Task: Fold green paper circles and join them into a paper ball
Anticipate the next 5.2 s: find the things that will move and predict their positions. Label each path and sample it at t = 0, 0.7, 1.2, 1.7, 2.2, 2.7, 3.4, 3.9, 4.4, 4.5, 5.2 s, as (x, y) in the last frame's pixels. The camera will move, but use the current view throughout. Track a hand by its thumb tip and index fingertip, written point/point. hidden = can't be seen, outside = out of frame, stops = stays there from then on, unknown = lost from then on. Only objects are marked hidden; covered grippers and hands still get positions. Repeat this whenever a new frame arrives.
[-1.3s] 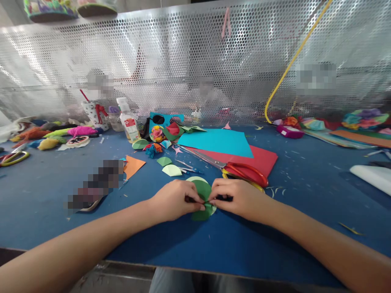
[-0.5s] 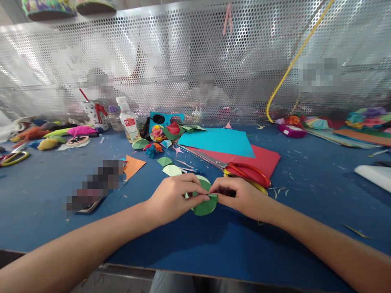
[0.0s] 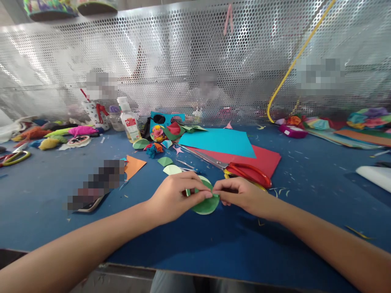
dark green folded paper circle: (206, 201) (202, 215) (204, 202) (208, 208) (210, 212) (211, 216) (210, 217) (210, 218) (210, 217) (210, 218) (209, 226)
left hand: (210, 193)/(212, 194) (208, 207)/(206, 213) (207, 189)/(205, 197) (211, 197)/(210, 202) (211, 195)/(211, 200) (213, 203)/(213, 205) (213, 204)/(213, 206) (214, 205)/(212, 205) (215, 206)/(212, 205) (215, 206)/(213, 206) (214, 216)/(212, 218)
right hand: (213, 194)/(214, 202) (212, 205)/(214, 214) (213, 194)/(217, 201) (214, 200)/(220, 209) (213, 197)/(219, 207) (214, 203)/(219, 211) (213, 205)/(220, 213) (214, 203)/(220, 213) (214, 202)/(221, 213) (214, 202)/(222, 214) (217, 213)/(226, 225)

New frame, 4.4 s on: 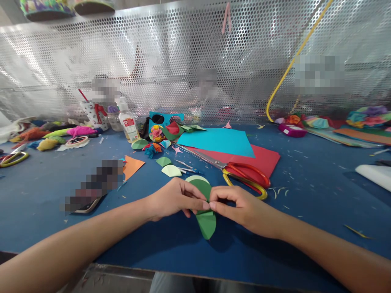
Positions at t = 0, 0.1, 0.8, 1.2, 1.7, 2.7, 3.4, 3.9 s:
dark green folded paper circle: (206, 218) (206, 219) (205, 227) (205, 222) (206, 213) (204, 207) (205, 205) (204, 208)
left hand: (211, 207)/(209, 206) (211, 207)/(209, 207) (210, 217)/(208, 219) (211, 209)/(210, 215) (208, 201)/(209, 210) (209, 196)/(209, 198) (209, 196)/(206, 206) (209, 201)/(209, 206)
right hand: (211, 203)/(218, 214) (211, 203)/(218, 214) (213, 214)/(222, 226) (214, 209)/(221, 219) (212, 199)/(216, 208) (211, 198)/(218, 208) (211, 203)/(220, 214) (211, 206)/(219, 216)

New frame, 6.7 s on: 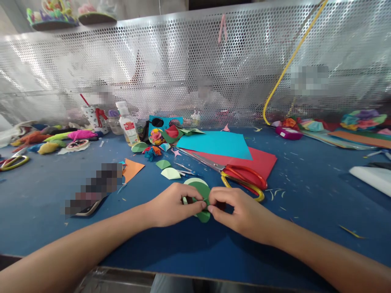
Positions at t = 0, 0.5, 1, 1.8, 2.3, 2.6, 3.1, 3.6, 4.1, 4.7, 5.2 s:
dark green folded paper circle: (203, 210) (203, 206) (203, 207) (202, 212) (201, 216) (201, 216) (201, 215) (199, 219) (199, 221) (201, 215) (202, 214)
left hand: (205, 205)/(202, 213) (204, 197)/(196, 213) (206, 202)/(207, 206) (206, 205)/(205, 209) (206, 208)/(204, 211) (205, 206)/(203, 211) (204, 202)/(200, 212) (205, 210)/(196, 220) (205, 212)/(197, 222) (205, 204)/(200, 215) (204, 204)/(200, 215)
right hand: (212, 207)/(217, 215) (210, 201)/(215, 210) (211, 201)/(217, 210) (210, 206)/(216, 215) (210, 208)/(216, 217) (208, 207)/(215, 217) (209, 208)/(216, 217) (210, 216)/(216, 223) (210, 217)/(215, 224) (210, 208)/(215, 216) (211, 207)/(216, 216)

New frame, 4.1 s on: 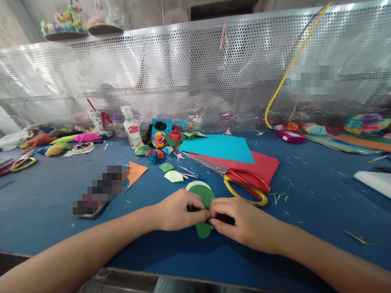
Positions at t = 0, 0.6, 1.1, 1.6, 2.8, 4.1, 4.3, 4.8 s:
dark green folded paper circle: (203, 223) (206, 218) (206, 216) (207, 218) (208, 214) stops
left hand: (210, 215)/(201, 224) (210, 206)/(204, 218) (208, 207)/(205, 217) (210, 211)/(210, 218) (209, 205)/(209, 212) (207, 200)/(200, 214) (208, 201)/(204, 215) (211, 208)/(211, 212)
right hand: (214, 220)/(219, 227) (215, 211)/(219, 219) (216, 210)/(220, 218) (217, 212)/(220, 220) (216, 206)/(222, 215) (215, 202)/(221, 211) (215, 202)/(221, 211) (216, 205)/(221, 214)

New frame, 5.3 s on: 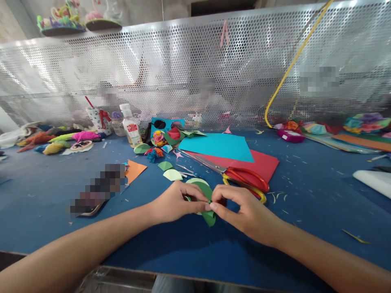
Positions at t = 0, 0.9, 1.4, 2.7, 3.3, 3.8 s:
dark green folded paper circle: (208, 212) (207, 195) (207, 198) (203, 196) (200, 207) (200, 208)
left hand: (211, 208)/(210, 209) (211, 202)/(207, 194) (208, 197)/(203, 197) (206, 188)/(199, 179) (201, 205)/(202, 208) (200, 206)/(200, 205)
right hand: (213, 204)/(219, 212) (214, 195)/(218, 202) (209, 205)/(217, 207) (215, 196)/(213, 197) (209, 202)/(206, 206) (207, 203)/(201, 204)

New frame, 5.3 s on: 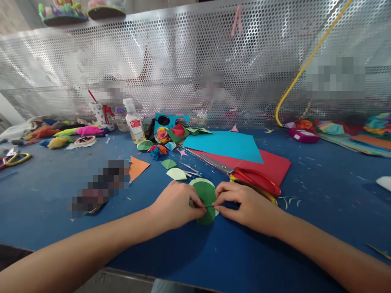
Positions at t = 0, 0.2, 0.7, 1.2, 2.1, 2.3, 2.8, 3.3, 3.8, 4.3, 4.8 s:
dark green folded paper circle: (208, 209) (208, 208) (202, 203) (201, 203) (202, 201) (201, 197) (193, 195) (196, 195) (202, 191) (205, 191) (205, 197)
left hand: (206, 210)/(204, 212) (204, 207)/(205, 208) (208, 200)/(206, 201) (204, 196)/(205, 196) (205, 185)/(203, 185) (209, 180)/(207, 180) (200, 171)/(205, 175) (203, 174)/(206, 176) (209, 174)/(211, 176) (211, 178)/(213, 180) (204, 192)/(206, 197)
right hand: (218, 206)/(214, 209) (218, 204)/(216, 208) (210, 194)/(209, 202) (208, 192)/(207, 202) (208, 185)/(203, 192) (210, 179)/(206, 184) (205, 175)/(206, 176) (207, 175)/(205, 177) (214, 175)/(210, 176) (215, 176)/(213, 185) (212, 193)/(213, 200)

